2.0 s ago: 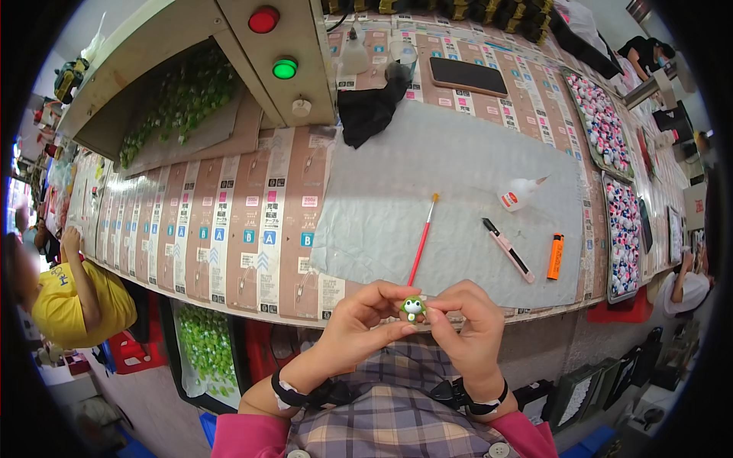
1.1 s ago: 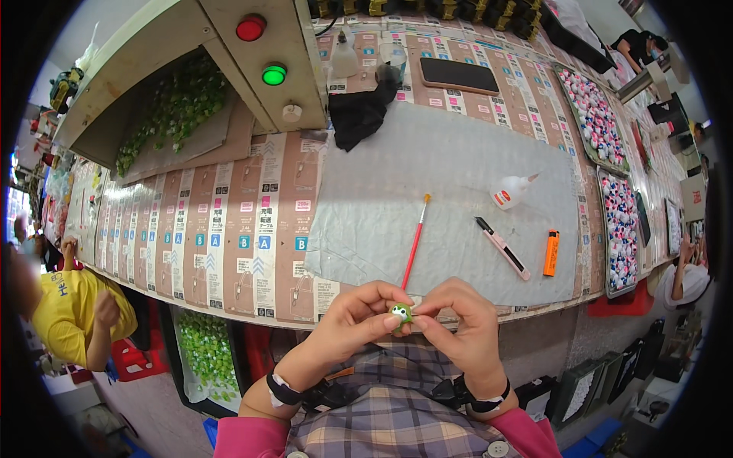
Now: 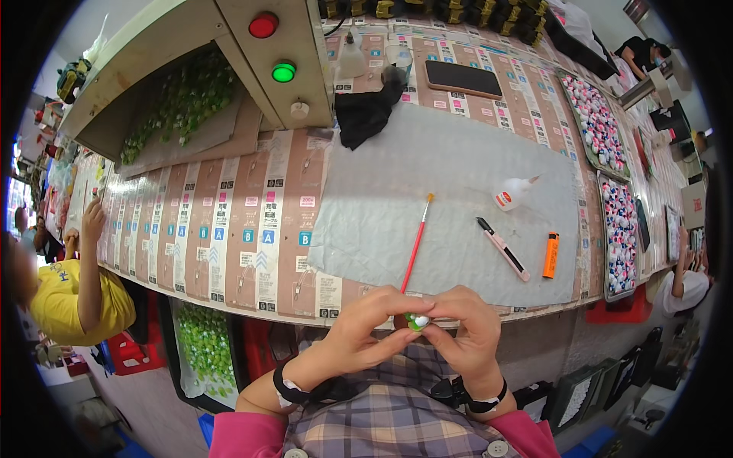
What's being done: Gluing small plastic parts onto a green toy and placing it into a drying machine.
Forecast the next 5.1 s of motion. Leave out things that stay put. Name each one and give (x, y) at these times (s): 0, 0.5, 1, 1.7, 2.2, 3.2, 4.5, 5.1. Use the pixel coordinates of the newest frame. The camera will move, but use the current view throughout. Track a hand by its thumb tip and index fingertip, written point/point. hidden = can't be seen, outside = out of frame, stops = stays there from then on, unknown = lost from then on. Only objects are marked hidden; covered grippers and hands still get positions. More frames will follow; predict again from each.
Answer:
small green and white plastic toy: (417, 321) (390, 303) (393, 310) (395, 313) (396, 314) (395, 313) (370, 308) (407, 317)
white glue bottle with red label: (513, 194) (513, 194) (517, 192) (509, 307) (499, 313) (522, 315) (548, 212) (540, 218)
left hand: (414, 333)/(428, 299) (390, 313)/(400, 290) (392, 322)/(400, 297) unknown
right hand: (418, 325)/(427, 308) (469, 283)/(474, 268) (502, 197)/(516, 179) (524, 326)/(513, 285) (509, 333)/(502, 295) (540, 333)/(524, 293) (534, 214)/(547, 199) (414, 338)/(417, 299)

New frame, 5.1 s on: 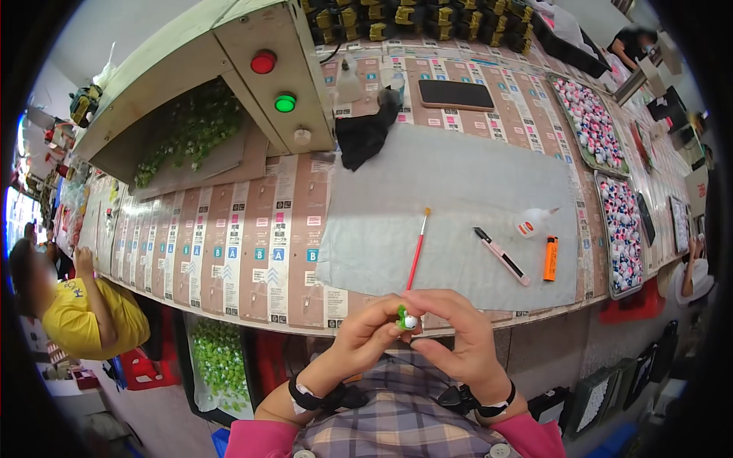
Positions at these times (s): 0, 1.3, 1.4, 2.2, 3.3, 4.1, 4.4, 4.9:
small green and white plastic toy: (407, 321) (411, 339) (410, 339) (413, 333) (413, 329) (418, 320) stops
left hand: (399, 326)/(420, 312) (409, 345)/(417, 324) (409, 345)/(418, 324) unknown
right hand: (413, 340)/(414, 303) (418, 341)/(414, 312) (418, 341)/(414, 312) (419, 340)/(416, 311) (419, 337)/(416, 309) (423, 328)/(420, 300) stops

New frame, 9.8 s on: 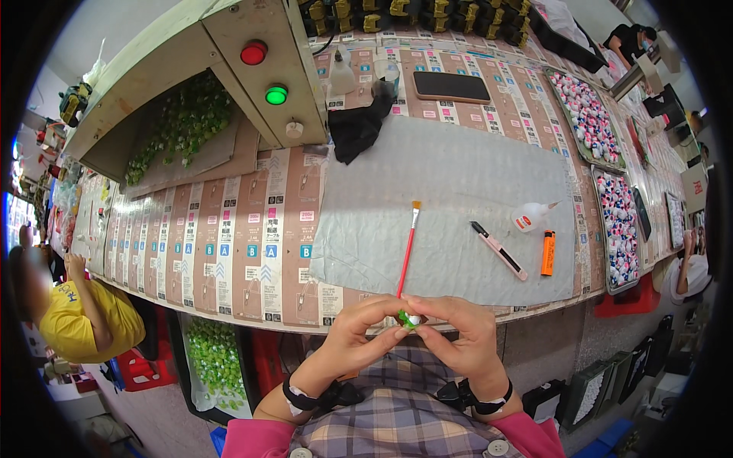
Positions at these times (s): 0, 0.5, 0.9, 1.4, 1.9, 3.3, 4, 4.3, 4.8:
small green plastic toy: hidden hidden hidden hidden hidden hidden hidden (222, 152) (403, 278)

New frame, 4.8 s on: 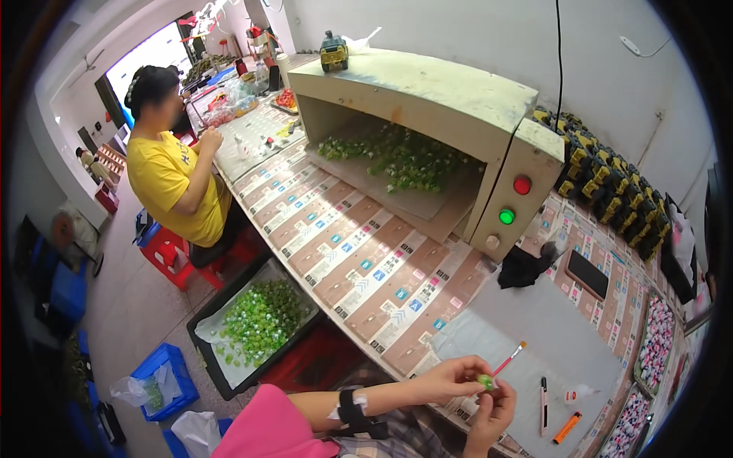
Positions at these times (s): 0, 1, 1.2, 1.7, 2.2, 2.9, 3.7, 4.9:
small green plastic toy: (486, 382) (477, 398) (476, 403) (477, 406) stops
left hand: (480, 387)/(489, 374) (468, 404)/(482, 386) (467, 409)/(480, 392) (465, 413)/(481, 394) (469, 415)/(483, 399) (465, 418)/(480, 402) (463, 413)/(475, 399) (463, 416)/(476, 405)
right hand: (487, 394)/(494, 384) (477, 406)/(488, 397) (477, 409)/(489, 401) (478, 411)/(489, 404) (480, 413)/(492, 407) (485, 416)/(490, 408) (474, 414)/(487, 403) (474, 416)/(487, 404)

